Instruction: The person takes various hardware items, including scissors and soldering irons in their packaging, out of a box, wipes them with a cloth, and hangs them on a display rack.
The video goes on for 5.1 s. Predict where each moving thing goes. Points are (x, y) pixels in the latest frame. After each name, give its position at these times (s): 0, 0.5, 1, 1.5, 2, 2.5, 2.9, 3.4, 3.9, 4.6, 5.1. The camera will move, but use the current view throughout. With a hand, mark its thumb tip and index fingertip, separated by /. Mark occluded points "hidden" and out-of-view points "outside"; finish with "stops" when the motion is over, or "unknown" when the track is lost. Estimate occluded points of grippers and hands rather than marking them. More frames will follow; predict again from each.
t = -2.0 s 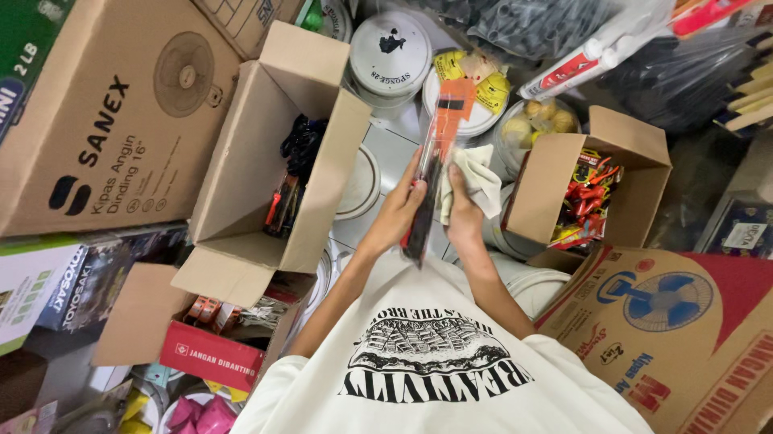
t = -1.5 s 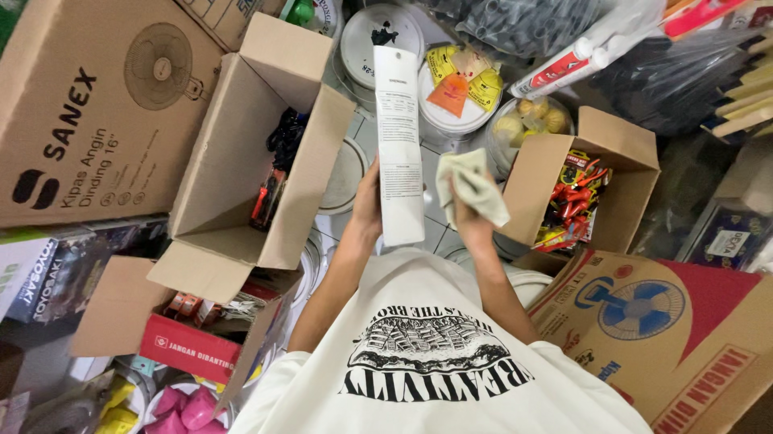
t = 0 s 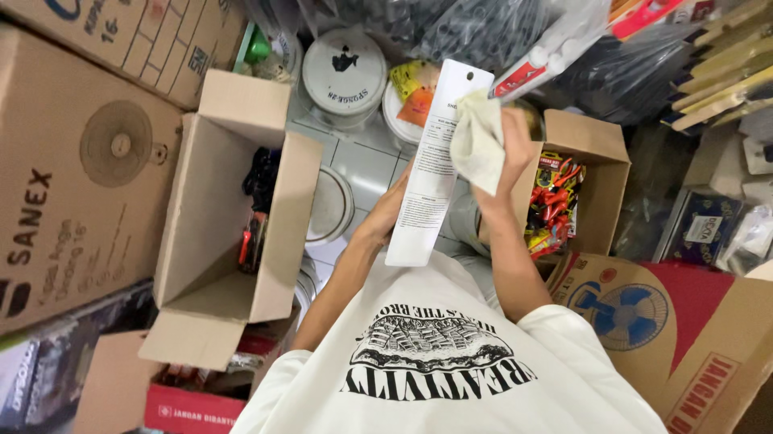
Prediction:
soldering iron in orange pack: (437, 165) (436, 169) (435, 185) (460, 170) (512, 114) (544, 93) (555, 60) (562, 21) outside outside outside
pale cream wiping cloth: (478, 141) (457, 132) (441, 165) (578, 108) (642, 79) (711, 2) outside outside outside outside outside
left hand: (416, 173)/(423, 152) (410, 161)/(423, 144) (417, 166)/(432, 153) (461, 143)/(487, 142) (558, 110)/(553, 55) (647, 7)/outside outside outside outside outside outside
right hand: (469, 131)/(482, 114) (465, 107)/(468, 90) (437, 162)/(446, 142) (567, 97)/(580, 85) (625, 56)/(648, 39) outside outside outside outside outside outside

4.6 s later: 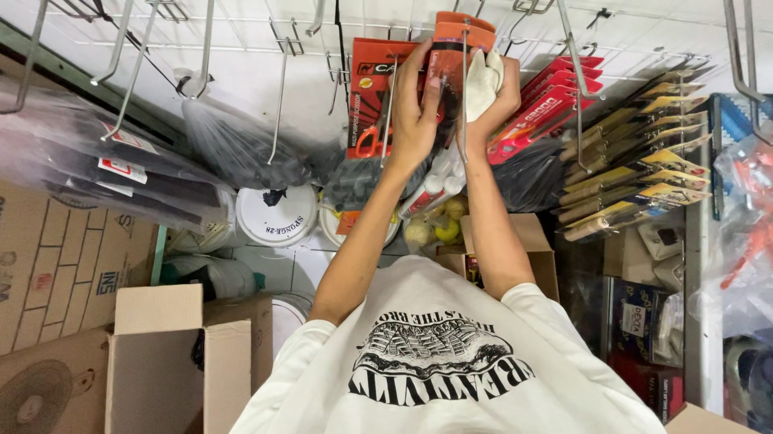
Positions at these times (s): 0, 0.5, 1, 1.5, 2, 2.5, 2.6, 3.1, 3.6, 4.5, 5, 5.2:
soldering iron in orange pack: (453, 78) (448, 76) (459, 102) (459, 102) (459, 102) hidden hidden hidden hidden hidden hidden hidden
soldering iron in orange pack: (179, 401) (179, 401) (179, 401) (179, 401) (179, 401) (179, 401) (179, 401) (179, 401) (195, 404) (181, 426) outside outside
pale cream wiping cloth: (482, 83) (478, 130) (432, 256) (395, 322) outside outside outside outside outside outside outside outside
left hand: (433, 79)/(424, 44) (438, 109)/(422, 67) (397, 258)/(393, 227) (347, 336)/(347, 311) outside outside outside outside outside outside outside outside
right hand: (474, 56)/(482, 59) (468, 110)/(483, 96) (421, 253)/(438, 230) (387, 318)/(388, 306) outside outside outside outside outside outside outside outside

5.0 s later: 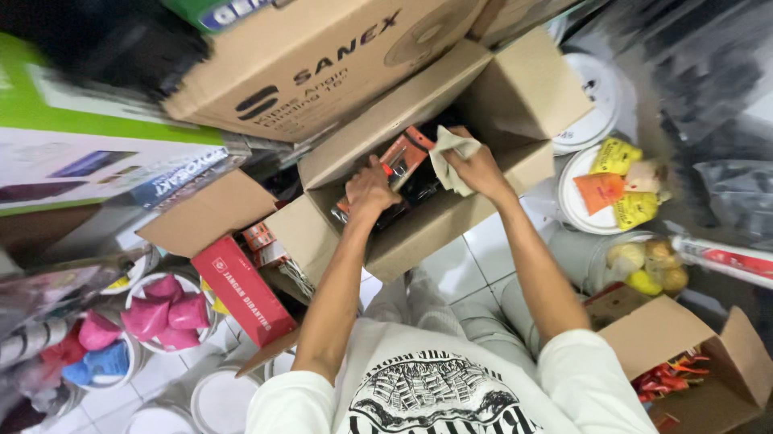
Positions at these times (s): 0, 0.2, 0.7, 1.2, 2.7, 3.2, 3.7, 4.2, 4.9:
soldering iron in orange pack: (389, 171) (425, 155) (479, 209) (521, 223) (487, 146) (469, 131) (465, 148) (485, 143) (517, 194)
pale cream wiping cloth: (451, 158) (485, 184) (583, 269) (667, 312) (578, 346) (587, 333) (593, 331) (593, 344) (659, 312)
left hand: (400, 202)/(370, 158) (435, 212)/(405, 170) (538, 298)/(526, 237) (594, 328)/(598, 275) (598, 262)/(582, 214) (588, 246)/(548, 192) (596, 244)/(603, 231) (615, 258)/(620, 231) (597, 316)/(603, 288)
right hand: (446, 151)/(444, 138) (488, 177)/(483, 167) (572, 260)/(581, 247) (672, 301)/(666, 302) (562, 351)/(589, 342) (574, 333)/(599, 334) (603, 321)/(591, 320) (586, 344)/(603, 335) (654, 308)/(673, 317)

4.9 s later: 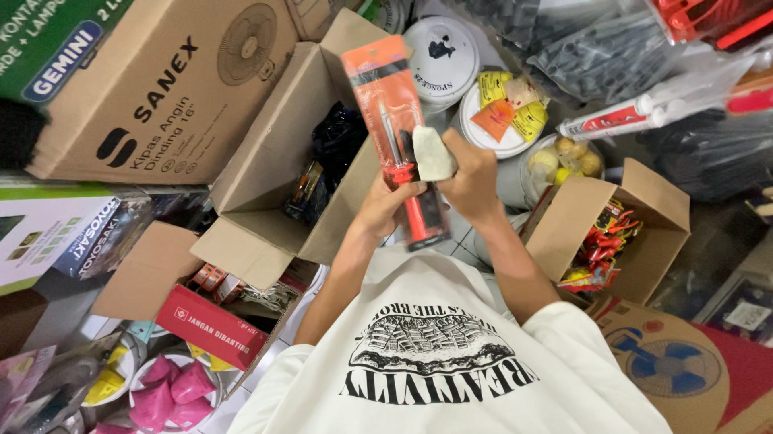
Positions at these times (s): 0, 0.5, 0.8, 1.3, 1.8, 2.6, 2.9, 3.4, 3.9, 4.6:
soldering iron in orange pack: (396, 142) (414, 157) (408, 158) (418, 164) (429, 167) (385, 141) (351, 130) (379, 152) (341, 137) (362, 127)
pale cream wiping cloth: (432, 154) (449, 175) (432, 195) (447, 166) (459, 143) (413, 200) (398, 236) (425, 184) (406, 235) (381, 202)
left hand: (417, 186)/(419, 165) (389, 162)/(425, 184) (383, 158)/(419, 169) (399, 167)/(426, 178) (415, 177)/(434, 172) (362, 155)/(401, 152) (327, 150)/(383, 135) (347, 149)/(397, 138) (326, 142)/(335, 124) (364, 150)/(376, 142)
right hand: (428, 153)/(442, 152) (442, 166)/(451, 164) (427, 191)/(433, 187) (440, 160)/(449, 156) (447, 140)/(456, 134) (403, 200)/(409, 184) (395, 237)/(397, 215) (414, 187)/(422, 171) (395, 237)/(403, 215) (381, 207)/(381, 187)

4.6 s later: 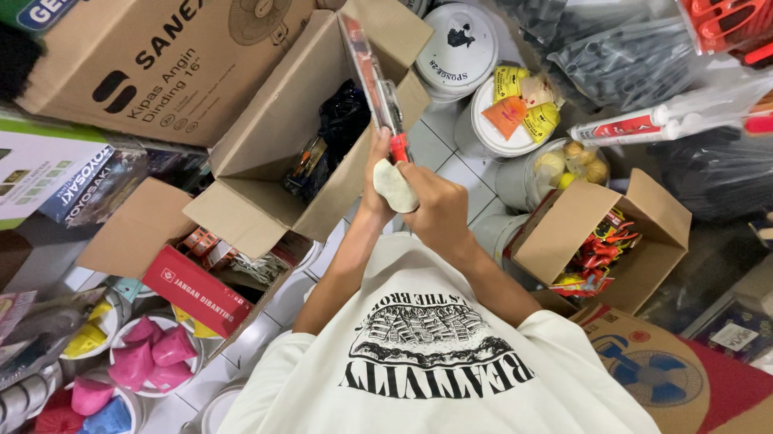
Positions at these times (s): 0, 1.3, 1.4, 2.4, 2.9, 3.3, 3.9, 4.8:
soldering iron in orange pack: (379, 106) (424, 159) (424, 158) (418, 169) (416, 164) (421, 175) (414, 196) (419, 181)
pale cream wiping cloth: (394, 186) (444, 187) (438, 193) (455, 158) (442, 147) (442, 160) (463, 132) (457, 151)
left hand: (379, 130)/(392, 123) (401, 160)/(431, 165) (402, 162)/(431, 163) (429, 216)/(417, 139) (420, 207)/(412, 120) (422, 216)/(430, 145) (405, 238)/(427, 168) (398, 228)/(427, 167)
right hand: (393, 191)/(396, 170) (438, 193)/(444, 177) (435, 197)/(438, 184) (441, 158)/(450, 145) (427, 156)/(434, 146) (431, 160)/(442, 144) (446, 136)/(463, 116) (454, 148)/(460, 130)

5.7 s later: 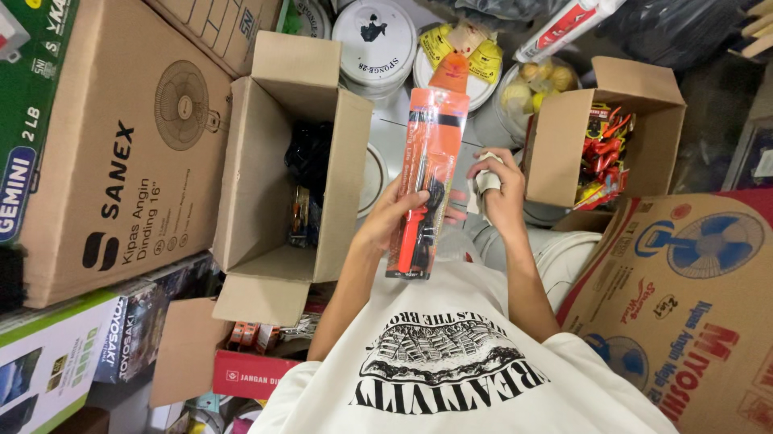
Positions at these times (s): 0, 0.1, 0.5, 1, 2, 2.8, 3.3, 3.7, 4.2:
soldering iron in orange pack: (425, 183) (427, 181) (451, 162) (558, 105) outside outside outside outside outside
pale cream wiping cloth: (484, 181) (488, 180) (527, 163) (685, 73) outside outside outside outside (617, 2)
left hand: (427, 192)/(441, 169) (429, 185)/(443, 168) (478, 143)/(489, 132) (651, 56)/(648, 31) outside outside outside outside outside
right hand: (489, 180)/(473, 170) (489, 178)/(479, 173) (527, 132)/(519, 128) (689, 27)/(679, 27) outside outside outside outside (613, 1)/outside

